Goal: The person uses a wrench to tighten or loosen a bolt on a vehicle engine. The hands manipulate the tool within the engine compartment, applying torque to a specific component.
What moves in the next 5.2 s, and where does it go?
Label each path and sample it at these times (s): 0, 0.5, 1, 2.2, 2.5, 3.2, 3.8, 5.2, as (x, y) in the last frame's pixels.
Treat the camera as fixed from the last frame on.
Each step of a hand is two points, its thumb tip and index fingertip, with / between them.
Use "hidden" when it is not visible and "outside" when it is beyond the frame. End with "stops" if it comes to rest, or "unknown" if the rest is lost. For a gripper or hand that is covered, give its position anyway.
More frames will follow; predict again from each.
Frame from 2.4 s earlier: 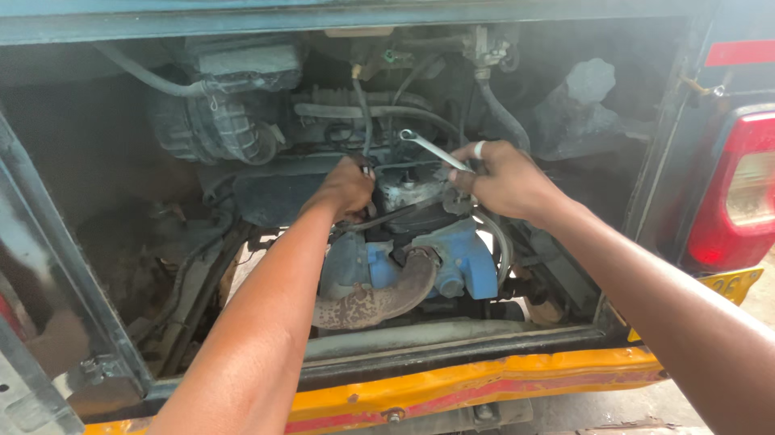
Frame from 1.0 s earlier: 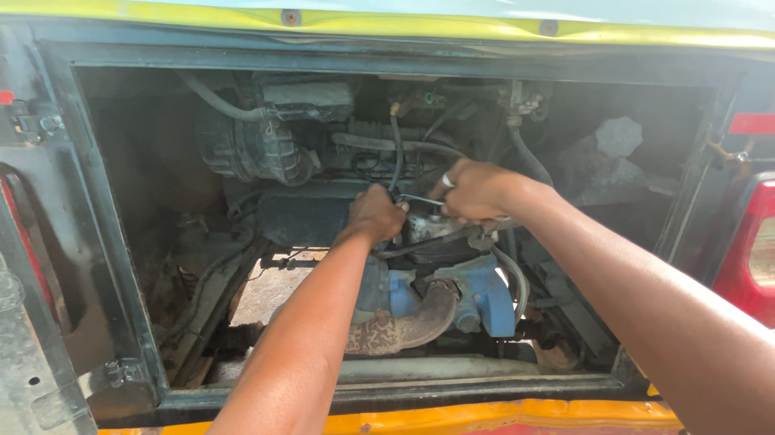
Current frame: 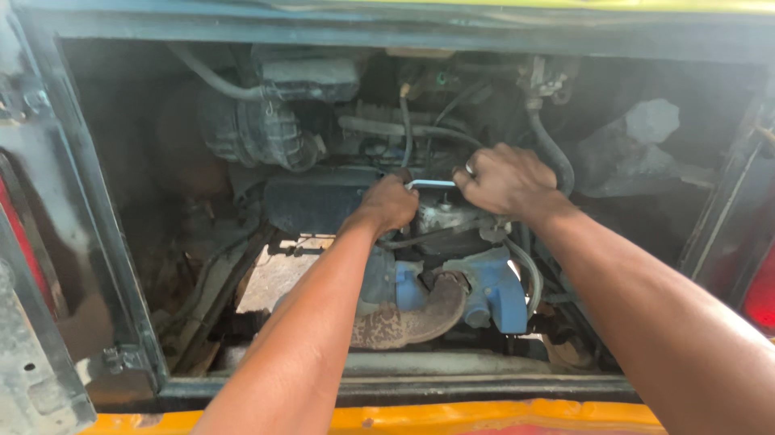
silver ring wrench: (463, 185) (450, 169) (454, 163) (455, 176) (456, 165) (404, 168) (431, 175) (402, 175)
left hand: (413, 193)/(410, 183) (415, 190)/(406, 188) (420, 193)/(402, 183) (414, 191)/(403, 184) (410, 192)/(391, 187) (410, 198)/(398, 198) (407, 199)/(385, 189) (413, 196)/(395, 188)
right hand: (457, 175)/(474, 182) (449, 155)/(465, 169) (451, 155)/(475, 181) (462, 161)/(458, 171) (420, 175)/(463, 171) (414, 185)/(420, 168) (418, 188)/(424, 173) (403, 191)/(411, 169)

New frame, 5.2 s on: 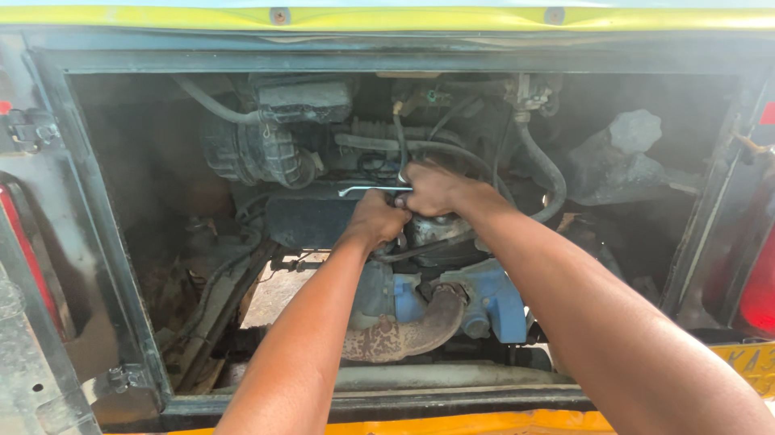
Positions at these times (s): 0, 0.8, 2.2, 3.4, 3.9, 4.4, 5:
silver ring wrench: (400, 188) (398, 189) (399, 186) (441, 207) (463, 200) (449, 172) (447, 172)
left hand: (411, 210)/(394, 202) (410, 212)/(397, 211) (405, 218)/(392, 208) (406, 207)/(405, 188) (410, 203)/(395, 195) (412, 207)/(391, 201) (413, 208)/(393, 203)
right hand: (401, 204)/(409, 183) (410, 197)/(408, 187) (408, 197)/(404, 183) (411, 205)/(422, 211) (447, 205)/(456, 210) (439, 189)/(431, 179) (441, 179)/(416, 161)

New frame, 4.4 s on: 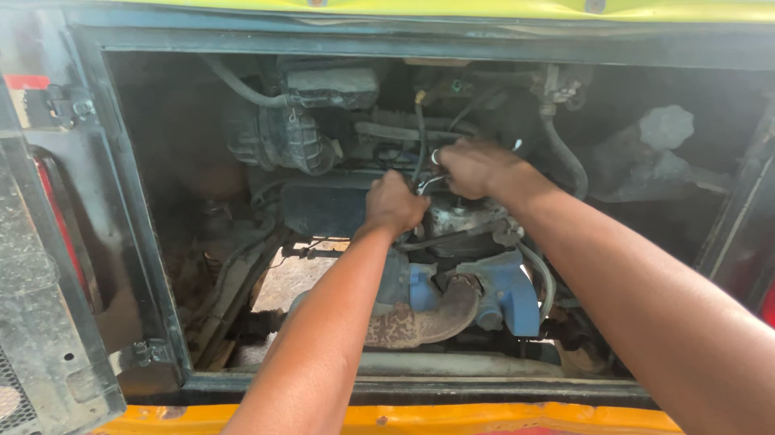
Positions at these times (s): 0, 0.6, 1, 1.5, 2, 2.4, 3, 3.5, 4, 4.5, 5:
silver ring wrench: (466, 167) (466, 167) (462, 210) (413, 197) (478, 179) (470, 171) (453, 218) (465, 180) (469, 167) (473, 197) (450, 192)
left hand: (428, 201)/(406, 194) (429, 202)/(408, 196) (430, 197)/(401, 190) (429, 206)/(398, 193) (432, 202)/(420, 202) (428, 199)/(418, 195) (432, 204)/(409, 200) (427, 203)/(411, 198) (429, 202)/(413, 201) (426, 199)/(412, 193) (417, 203)/(411, 194)
right hand: (455, 183)/(448, 173) (459, 173)/(434, 154) (422, 193)/(430, 186) (408, 192)/(410, 196) (442, 186)/(435, 185) (444, 160)/(424, 148) (429, 198)/(436, 194) (447, 188)/(439, 178) (457, 174)/(444, 162) (444, 180)/(440, 160) (425, 196)/(432, 170)

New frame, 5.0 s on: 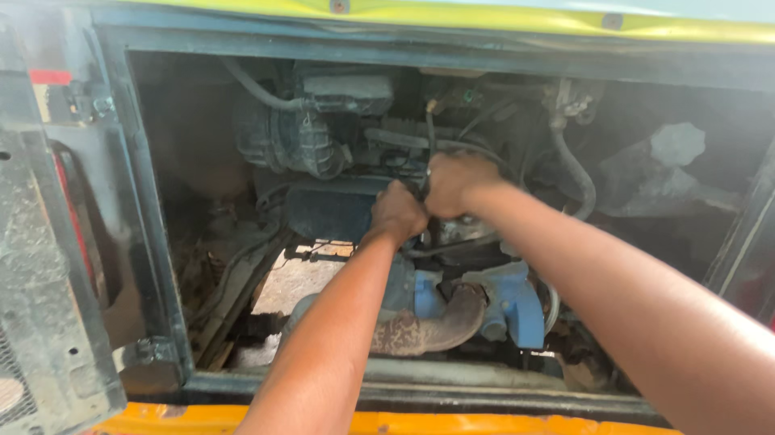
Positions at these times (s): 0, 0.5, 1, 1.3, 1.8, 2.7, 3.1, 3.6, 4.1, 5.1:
silver ring wrench: (458, 197) (465, 185) (497, 198) (491, 221) (431, 195) (480, 172) (476, 211) (423, 192) (415, 198) (483, 173)
left hand: (424, 207)/(418, 197) (436, 206)/(422, 200) (438, 202)/(424, 202) (438, 201)/(421, 195) (440, 207)/(411, 196) (439, 204)/(422, 197) (440, 205)/(423, 197) (439, 200)/(416, 190) (428, 199)/(407, 186) (438, 204)/(419, 205)
right hand: (433, 199)/(440, 174) (442, 185)/(437, 178) (448, 172)/(443, 161) (444, 194)/(453, 179) (420, 188)/(424, 188) (450, 180)/(427, 171) (437, 184)/(441, 192) (422, 188)/(425, 193) (415, 190)/(417, 190) (471, 158)/(450, 141)

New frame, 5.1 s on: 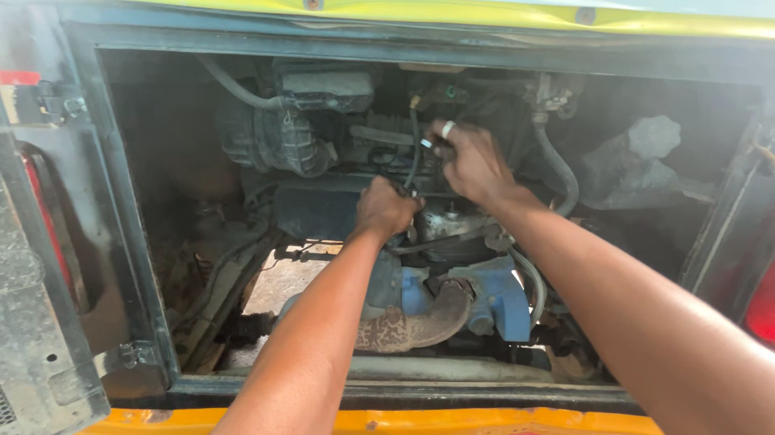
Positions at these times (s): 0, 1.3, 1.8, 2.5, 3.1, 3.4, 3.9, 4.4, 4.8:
silver ring wrench: (466, 172) (449, 182) (462, 189) (460, 186) (455, 177) (456, 181) (471, 177) (463, 178) (456, 176)
left hand: (422, 203)/(404, 205) (421, 211)/(402, 202) (415, 210)/(394, 192) (419, 211)/(394, 193) (420, 212)/(396, 193) (419, 209)/(393, 194) (420, 210)/(398, 194) (418, 209)/(403, 207) (416, 208)/(406, 210)
right hand: (454, 157)/(433, 139) (417, 195)/(414, 172) (414, 195)/(417, 183) (417, 199)/(422, 188) (420, 197)/(424, 179) (416, 196)/(420, 182) (421, 203)/(427, 182) (421, 196)/(426, 179) (417, 194)/(415, 178)

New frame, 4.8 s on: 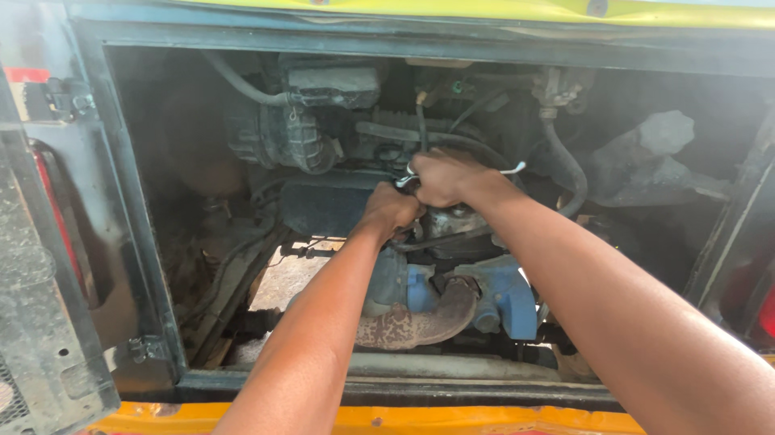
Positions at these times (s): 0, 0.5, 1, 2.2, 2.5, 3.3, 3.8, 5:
silver ring wrench: (463, 175) (464, 173) (471, 186) (469, 184) (470, 183) (493, 152) (582, 152) (555, 186)
spark plug: hidden hidden hidden hidden hidden (437, 174) (526, 182) hidden
left hand: (423, 208)/(412, 209) (426, 208)/(416, 207) (423, 210)/(413, 207) (426, 208)/(417, 210) (427, 205)/(419, 209) (417, 212)/(416, 217) (419, 208)/(409, 214) (527, 209)/(525, 186)
right hand: (424, 193)/(422, 177) (422, 190)/(425, 176) (421, 189)/(432, 179) (427, 186)/(428, 172) (421, 188)/(433, 177) (438, 152)/(460, 149) (536, 151)/(561, 146) (537, 187)/(540, 180)

